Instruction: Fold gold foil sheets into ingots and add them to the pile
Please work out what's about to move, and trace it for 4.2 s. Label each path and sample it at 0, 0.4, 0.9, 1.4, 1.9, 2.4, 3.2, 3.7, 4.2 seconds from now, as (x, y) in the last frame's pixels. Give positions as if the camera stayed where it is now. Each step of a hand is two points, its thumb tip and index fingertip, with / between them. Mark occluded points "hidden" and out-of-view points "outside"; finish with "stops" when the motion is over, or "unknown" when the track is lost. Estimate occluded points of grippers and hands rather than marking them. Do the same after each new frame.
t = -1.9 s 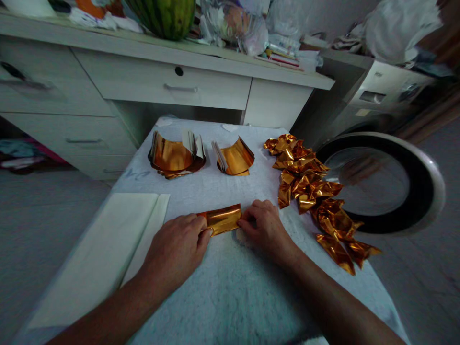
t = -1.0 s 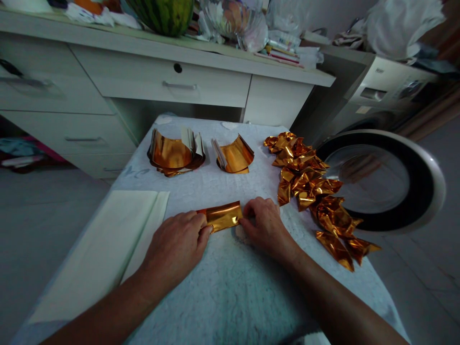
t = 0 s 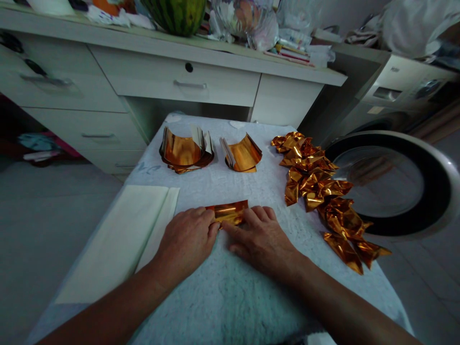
left hand: (215, 223)/(211, 229) (215, 220)/(210, 227) (215, 220)/(209, 228) (209, 222)/(211, 227) (214, 224)/(213, 227) (208, 225)/(211, 226) (208, 225)/(212, 226) (205, 224)/(211, 226) (216, 231)/(213, 227)
right hand: (228, 247)/(221, 223) (226, 256)/(221, 224) (226, 262)/(223, 227) (227, 254)/(223, 228) (230, 217)/(228, 222) (221, 221)/(226, 211) (246, 218)/(249, 191) (253, 217)/(251, 189) (243, 223)/(240, 220)

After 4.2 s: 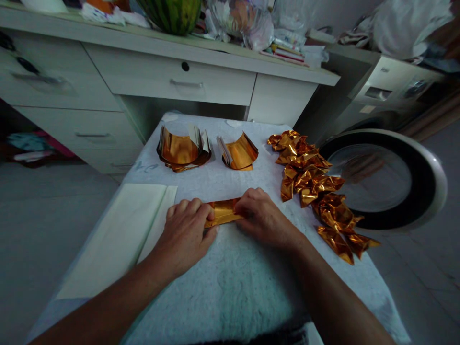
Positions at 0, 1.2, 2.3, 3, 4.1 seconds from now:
gold foil sheet with white backing: (225, 212) (228, 212) (219, 188) (224, 200) (229, 211)
left hand: (214, 227)/(211, 223) (214, 223)/(215, 224) (224, 224)/(228, 199) (209, 204)/(205, 186) (210, 210)/(219, 202)
right hand: (240, 218)/(238, 216) (245, 215)/(245, 214) (230, 219)/(224, 197) (253, 193)/(252, 189) (248, 208)/(245, 207)

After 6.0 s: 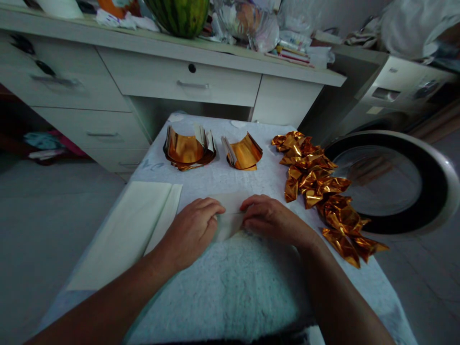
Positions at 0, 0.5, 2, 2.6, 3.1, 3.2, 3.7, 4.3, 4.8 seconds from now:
gold foil sheet with white backing: (230, 217) (231, 209) (225, 208) stops
left hand: (214, 216)/(226, 216) (220, 217)/(218, 214) (212, 210)/(207, 201) (211, 210)/(209, 203) (211, 210)/(208, 203) (211, 210)/(208, 203) (213, 210)/(212, 210) (215, 233)/(215, 217) (217, 234)/(215, 214)
right hand: (246, 222)/(244, 228) (246, 211)/(242, 214) (243, 212)/(244, 213) (241, 211)/(243, 213) (240, 208)/(243, 211) stops

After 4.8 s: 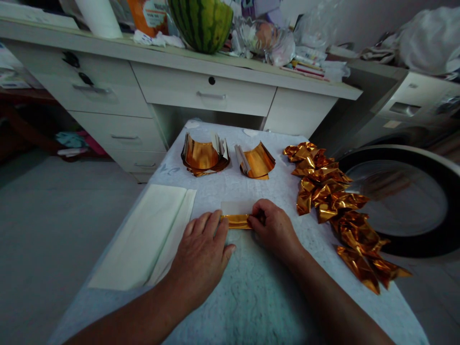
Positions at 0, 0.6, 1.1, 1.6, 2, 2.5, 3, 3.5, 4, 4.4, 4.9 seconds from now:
left hand: (228, 242)/(227, 222) (223, 225)/(226, 216) (211, 213)/(219, 206) (215, 213)/(225, 208) (215, 210)/(226, 206) (215, 210)/(228, 206) (215, 211)/(228, 207) (216, 214)/(226, 218) (227, 221)/(227, 222) (226, 224)/(228, 221) (227, 229)/(233, 227)
right hand: (253, 219)/(253, 217) (238, 228)/(231, 228) (235, 226)/(229, 226) (234, 227)/(228, 225) (235, 227)/(225, 221) (232, 229)/(223, 220) (232, 229)/(222, 220) (233, 229)/(222, 221) (241, 228)/(230, 227) (244, 225)/(234, 226) (243, 224)/(234, 227)

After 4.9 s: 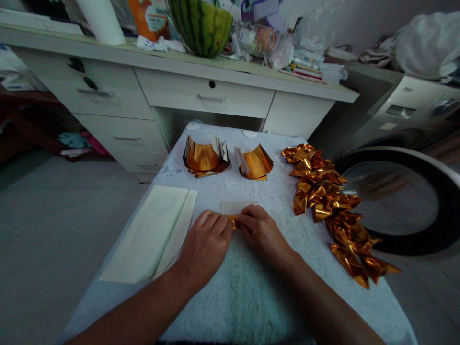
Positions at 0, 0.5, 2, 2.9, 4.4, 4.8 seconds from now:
left hand: (226, 228)/(232, 226) (220, 245)/(231, 232) (218, 241)/(228, 228) (219, 243)/(227, 235) (216, 244)/(224, 231) (222, 240)/(229, 231)
right hand: (242, 223)/(233, 226) (241, 219)/(235, 220) (242, 221)/(235, 219) (248, 226)/(240, 207) (242, 232)/(231, 225) (241, 231)/(230, 224)

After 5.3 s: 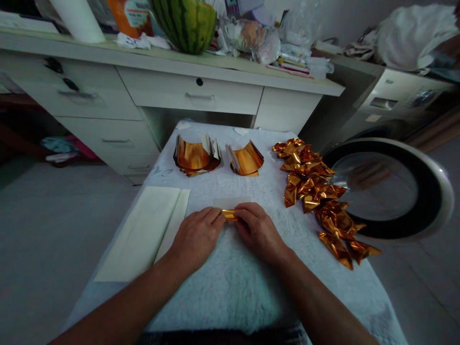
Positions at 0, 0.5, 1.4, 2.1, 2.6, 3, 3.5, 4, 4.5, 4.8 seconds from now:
gold foil sheet with white backing: (229, 211) (232, 208) (235, 220) (238, 218) stops
left hand: (217, 220)/(225, 220) (216, 217)/(227, 210) (233, 242)/(237, 237) (236, 231)/(237, 237) (235, 228)/(236, 234) (233, 228)/(235, 234) (235, 228)/(234, 233) (232, 229)/(240, 228) (231, 230)/(243, 226) (232, 229)/(243, 225)
right hand: (238, 222)/(230, 217) (249, 216)/(240, 216) (242, 237)/(242, 237) (246, 232)/(247, 234) (246, 228)/(248, 232) (245, 227)/(249, 231) (245, 227)/(249, 231) (245, 227)/(249, 230) (251, 227)/(249, 221) (239, 226)/(249, 213)

